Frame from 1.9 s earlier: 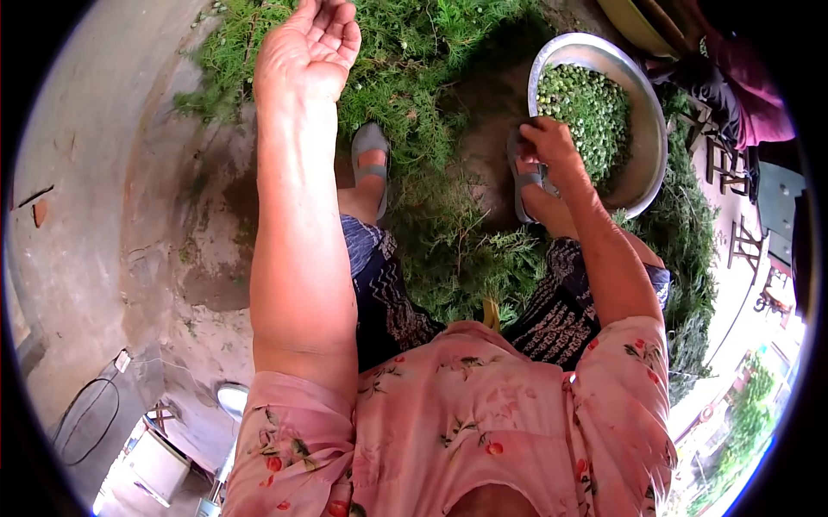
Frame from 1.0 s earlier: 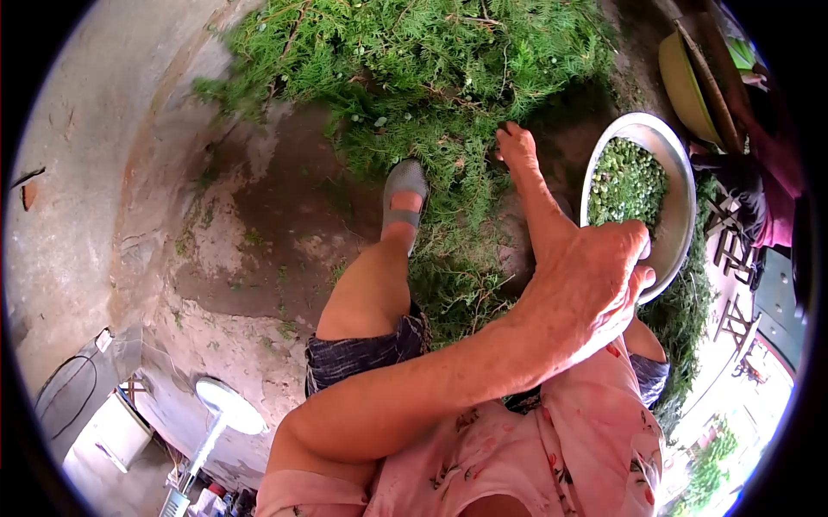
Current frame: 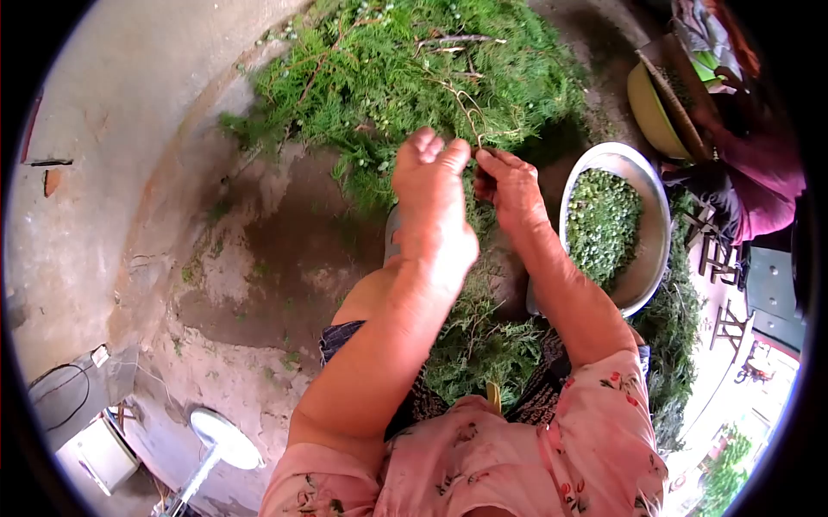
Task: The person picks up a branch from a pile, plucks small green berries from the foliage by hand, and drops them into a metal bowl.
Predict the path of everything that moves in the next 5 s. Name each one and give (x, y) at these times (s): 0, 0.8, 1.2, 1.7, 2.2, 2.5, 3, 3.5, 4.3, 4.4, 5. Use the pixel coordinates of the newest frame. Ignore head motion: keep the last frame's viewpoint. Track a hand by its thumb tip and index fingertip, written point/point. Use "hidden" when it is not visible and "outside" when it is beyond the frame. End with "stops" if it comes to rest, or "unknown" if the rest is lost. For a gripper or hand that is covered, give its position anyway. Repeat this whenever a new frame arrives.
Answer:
thin green cypress sprig: (455, 98) (506, 149) (572, 187) (591, 197) (533, 187) (533, 175) (574, 164) (590, 191) (528, 224) (521, 215) (547, 168)
left hand: (459, 137)/(441, 128) (517, 135)/(527, 145) (574, 210)/(574, 222) (595, 206)/(588, 220) (512, 119)/(532, 130) (495, 107)/(517, 115) (581, 180)/(574, 181) (591, 212)/(587, 219) (515, 111)/(538, 144) (502, 103)/(526, 134) (531, 128)/(535, 138)
right hand: (482, 153)/(476, 153) (519, 281)/(535, 279) (587, 176)/(609, 163) (630, 169)/(614, 186) (625, 175)/(618, 174) (598, 202)/(586, 190) (616, 187)/(603, 187) (663, 164)/(649, 173) (699, 195)/(699, 189) (675, 192)/(676, 178) (578, 244)/(560, 215)

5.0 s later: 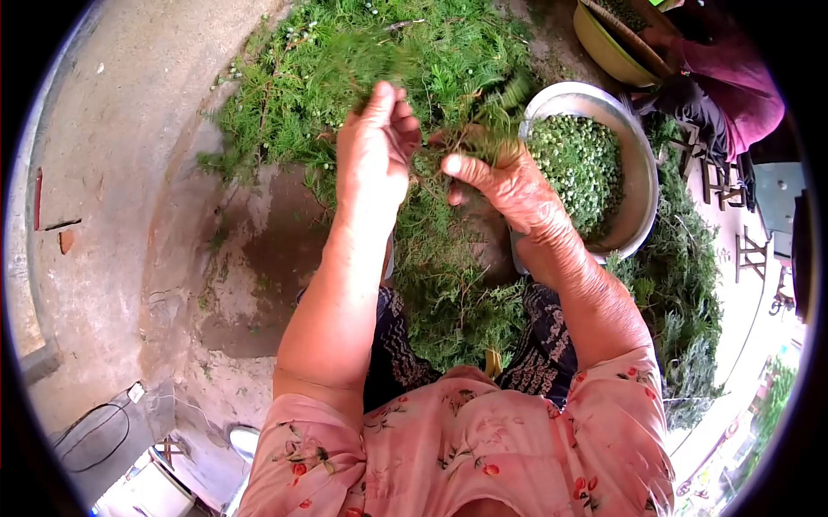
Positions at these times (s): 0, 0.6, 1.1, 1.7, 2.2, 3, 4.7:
thin green cypress sprig: (414, 114) (460, 183) (432, 275) hidden hidden hidden hidden
left hand: (379, 86)/(396, 92) (468, 118)/(474, 114) (354, 98)/(356, 94) (318, 110)/(325, 107) (449, 138)/(456, 138) (520, 236)/(510, 226) (448, 329)/(451, 313)
right hand: (447, 168)/(437, 150) (462, 152)/(466, 146) (480, 297)/(474, 285) (465, 197)/(471, 194) (455, 175)/(455, 176) (452, 177)/(450, 157) (471, 212)/(465, 206)

